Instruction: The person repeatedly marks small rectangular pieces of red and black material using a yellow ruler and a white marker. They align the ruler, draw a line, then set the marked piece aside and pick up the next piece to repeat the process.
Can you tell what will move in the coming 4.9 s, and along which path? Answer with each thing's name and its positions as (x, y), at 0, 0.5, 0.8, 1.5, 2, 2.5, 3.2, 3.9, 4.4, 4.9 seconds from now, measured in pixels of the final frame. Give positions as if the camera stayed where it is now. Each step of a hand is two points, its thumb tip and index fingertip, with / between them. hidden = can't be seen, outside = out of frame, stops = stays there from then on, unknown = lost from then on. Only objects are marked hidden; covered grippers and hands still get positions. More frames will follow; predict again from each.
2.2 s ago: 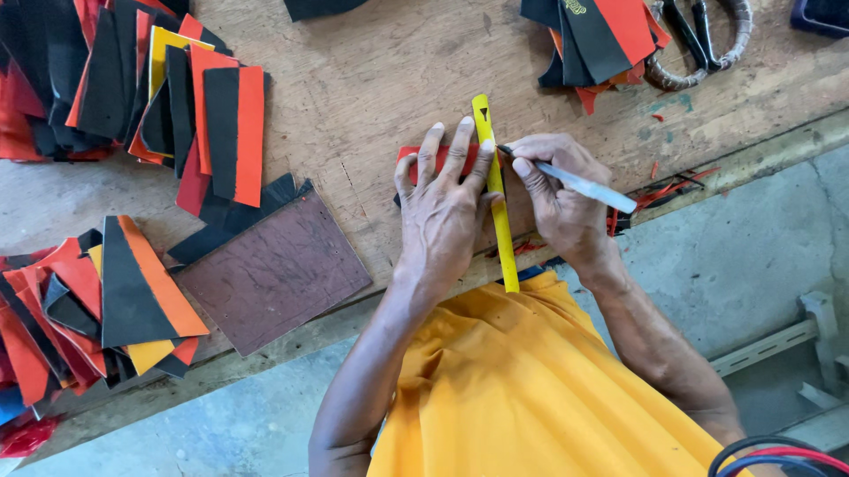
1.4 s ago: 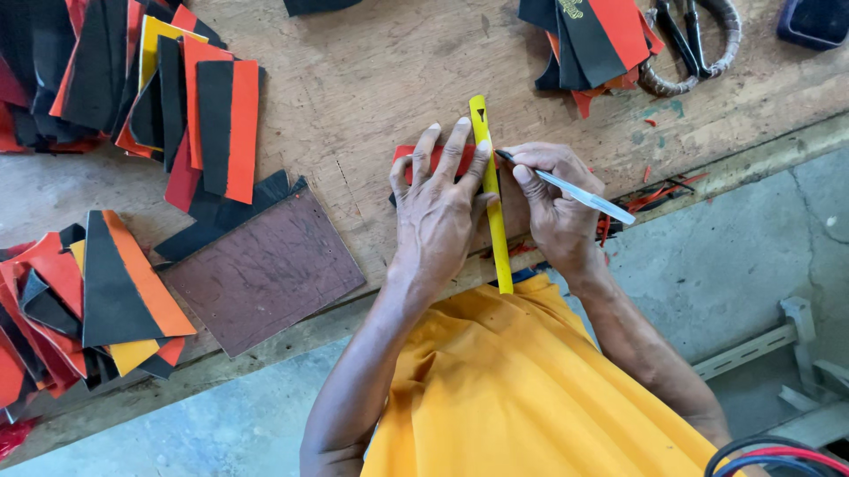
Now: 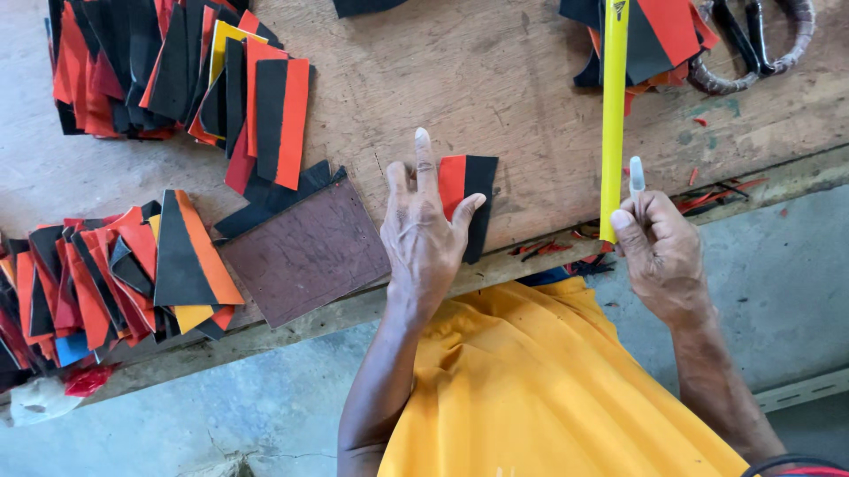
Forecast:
yellow ruler: (613, 113) (584, 129) (584, 147) (514, 208) (496, 218) (505, 211) stops
white marker pen: (638, 192) (627, 202) (630, 211) (565, 274) (538, 273) (549, 264) (545, 265) (549, 264) stops
red and black rectangular piece: (466, 201) (486, 179) (471, 179) (464, 182) (479, 181) (473, 182) (468, 181) (463, 177) stops
left hand: (482, 203)/(413, 130) (462, 185)/(444, 167) (466, 204)/(400, 147) (463, 221)/(393, 163) (478, 219)/(466, 151) (475, 218)/(488, 160) (473, 220)/(498, 160) (467, 216)/(498, 157) (475, 215)/(499, 156) (506, 198)/(496, 160)
right hand: (616, 215)/(620, 222) (605, 228)/(607, 233) (603, 236)/(602, 241) (544, 288)/(548, 293) (524, 291)/(529, 293) (530, 287)/(533, 293) stops

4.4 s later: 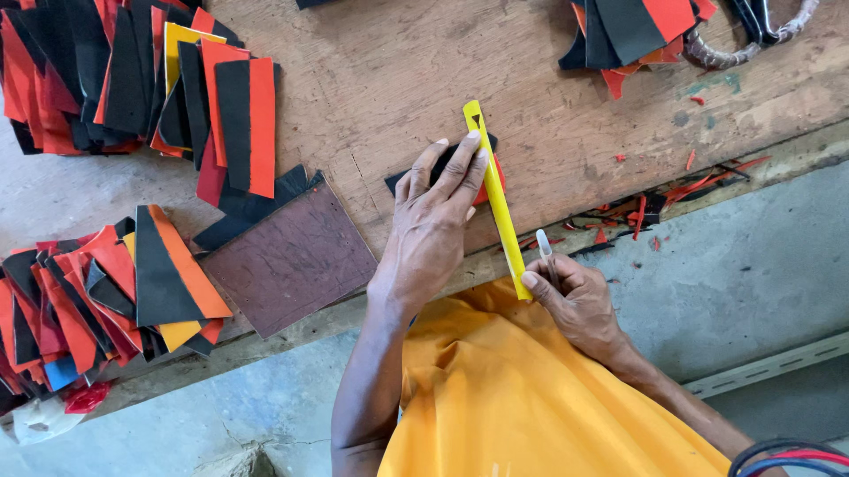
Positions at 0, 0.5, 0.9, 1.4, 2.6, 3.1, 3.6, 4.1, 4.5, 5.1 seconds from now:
yellow ruler: (497, 200) (496, 202) (494, 203) (496, 204) (493, 200) (494, 200) (494, 201) (512, 187) (556, 84) (545, 102)
white marker pen: (548, 256) (547, 258) (679, 224) (565, 174) (584, 215) (556, 178) (566, 246) (566, 254) (586, 161) (620, 183)
red and black rectangular piece: (447, 172) (443, 174) (443, 175) (442, 173) (441, 172) (441, 172) (440, 173) (474, 178) (474, 178) (435, 185)
left hand: (462, 213)/(483, 149) (493, 195)/(480, 154) (492, 197)/(481, 158) (492, 196)/(481, 153) (492, 195)/(481, 150) (485, 192)/(481, 149) (489, 196)/(480, 152) (473, 182)/(456, 143) (310, 201)/(318, 166) (415, 201)/(376, 151)
right hand: (527, 279)/(529, 281) (526, 279)/(528, 281) (600, 226)/(577, 219) (519, 157)/(518, 146) (535, 193)/(533, 185) (511, 158)/(504, 145) (520, 217)/(518, 208) (542, 268)/(541, 271) (583, 177)/(591, 187) (593, 186)/(594, 185)

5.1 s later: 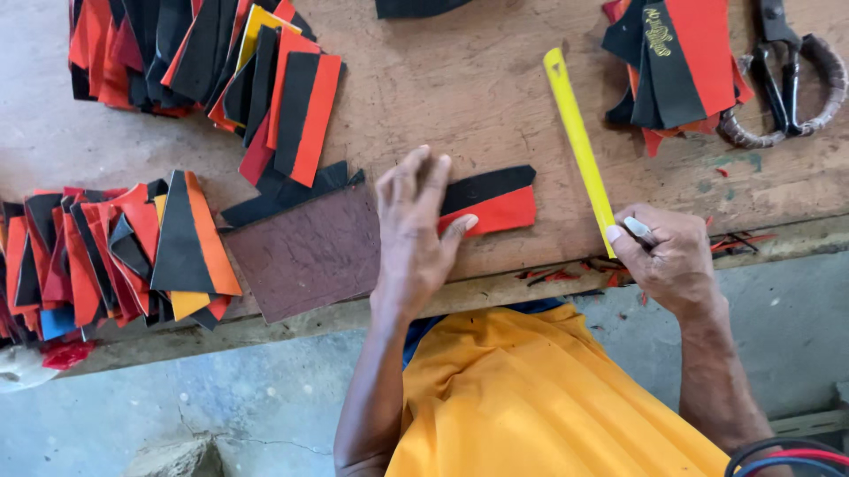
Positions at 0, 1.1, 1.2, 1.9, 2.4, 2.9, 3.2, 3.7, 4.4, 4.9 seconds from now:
yellow ruler: (584, 152) (681, 92) (667, 93) (648, 95) (651, 97) (626, 83) (632, 77) (611, 127) (520, 203) (525, 191)
white marker pen: (639, 232) (646, 208) (647, 194) (656, 177) (656, 177) (668, 156) (664, 154) (643, 202) (559, 257) (558, 246)
red and black rectangular piece: (483, 203) (677, 67) stops
red and black tapered piece: (422, 7) (422, 7) (422, 7) outside outside (543, 144) (532, 150) (524, 153) (513, 160) (522, 162)
left hand: (463, 214)/(441, 162) (578, 88)/(579, 37) (530, 30)/outside outside outside (505, 121)/(490, 112) (491, 134)/(479, 93) (485, 141)/(478, 101) (478, 148)/(475, 114) (489, 168)/(522, 132)
right hand: (615, 231)/(616, 231) (634, 197)/(634, 201) (635, 196)/(633, 198) (638, 186)/(632, 198) (641, 187)/(636, 199) (643, 173)/(633, 182) (634, 171)/(624, 180) (616, 236)/(608, 236) (543, 282)/(534, 288) (536, 273)/(528, 278)

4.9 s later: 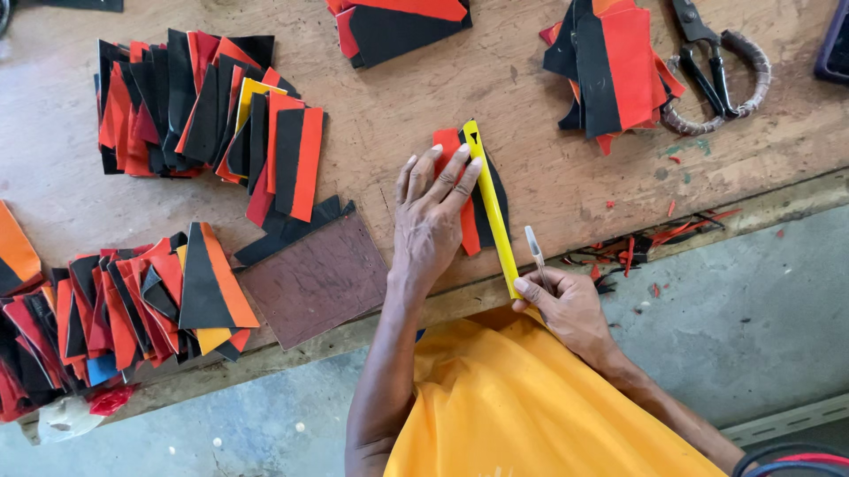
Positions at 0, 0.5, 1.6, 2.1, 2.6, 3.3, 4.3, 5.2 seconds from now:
white marker pen: (537, 254) (543, 255) (541, 249) (544, 247) (630, 254) (541, 157) (543, 185) (562, 257)
left hand: (454, 194)/(475, 159) (456, 196)/(474, 159) (462, 200)/(472, 149) (498, 219)/(472, 147) (503, 229)/(471, 149) stops
right hand: (520, 283)/(515, 288) (521, 281)/(517, 287) (523, 277)/(517, 279) (526, 276)/(520, 277) (585, 262)/(560, 262) (502, 148)/(500, 136) (502, 166)/(501, 157) (524, 237)/(524, 232)

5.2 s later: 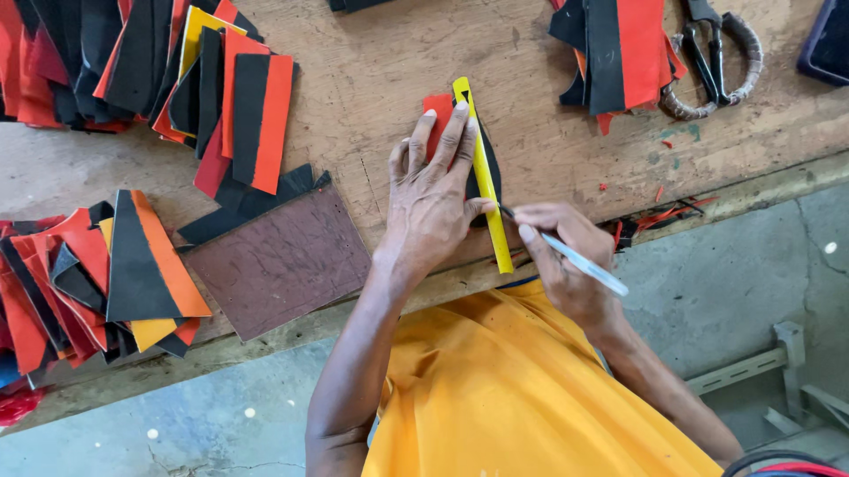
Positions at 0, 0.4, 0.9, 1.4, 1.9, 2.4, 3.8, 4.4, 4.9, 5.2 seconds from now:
yellow ruler: (483, 175) (485, 177) (484, 173) (483, 176) (486, 177) (538, 84) (561, 67) (552, 96) (554, 161) (542, 173)
white marker pen: (565, 252) (564, 152) (533, 140) (505, 36) (547, 172) (589, 175) (620, 128) (637, 162) (618, 243) (601, 249)
red and black tapered piece: (463, 156) (464, 158) (462, 154) (463, 157) (465, 159) (462, 159) (468, 183) (462, 172) (463, 162) (465, 161)
left hand: (491, 210)/(469, 120) (489, 215)/(470, 123) (487, 212)/(468, 119) (487, 212)/(471, 121) (493, 214)/(466, 120) (421, 156)/(399, 117) (481, 113)/(483, 67) (452, 159)/(451, 134) (436, 118)/(441, 102) (370, 112)/(376, 84)
right hand: (525, 228)/(526, 222) (524, 187)/(539, 172) (506, 175)/(519, 166) (479, 84)/(496, 78) (543, 195)/(558, 205) (575, 196)/(575, 206) (592, 162)/(580, 169) (608, 198)/(595, 207) (590, 265)/(576, 269) (577, 271)/(563, 274)

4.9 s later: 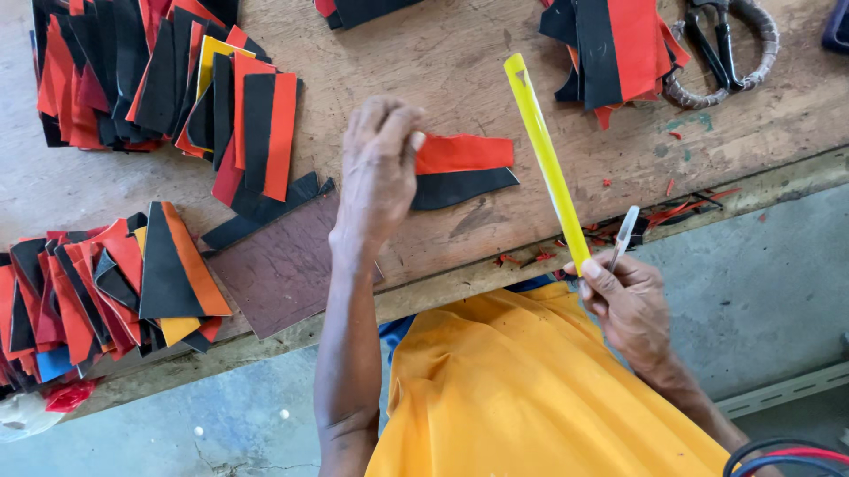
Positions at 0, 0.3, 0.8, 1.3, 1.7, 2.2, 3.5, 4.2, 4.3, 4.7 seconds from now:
yellow ruler: (549, 164) (539, 177) (503, 207) (507, 197) (571, 149) (564, 152) (522, 165) (468, 206) (469, 201) (472, 188)
white marker pen: (621, 242) (605, 250) (557, 262) (558, 257) (627, 229) (619, 229) (580, 244) (522, 262) (526, 258) (528, 248)
red and black tapered piece: (451, 171) (453, 169) (453, 169) (453, 169) (458, 171) (462, 197) (448, 168) stops
left hand: (419, 132)/(422, 117) (355, 132)/(357, 106) (444, 178)/(455, 152) (459, 177)/(482, 137) (438, 192)/(390, 164) (443, 152)/(436, 104) (434, 164)/(402, 127) (432, 171)/(431, 147) (433, 185)/(441, 154) (439, 194)/(450, 153)
right hand: (593, 266)/(579, 270) (581, 273)/(568, 276) (540, 289)/(527, 296) (540, 283)/(524, 287) (595, 251)/(580, 249) (591, 250)/(575, 249) (556, 266)/(543, 277) (509, 285)/(504, 296) (511, 281)/(505, 291) (513, 272)/(506, 284)

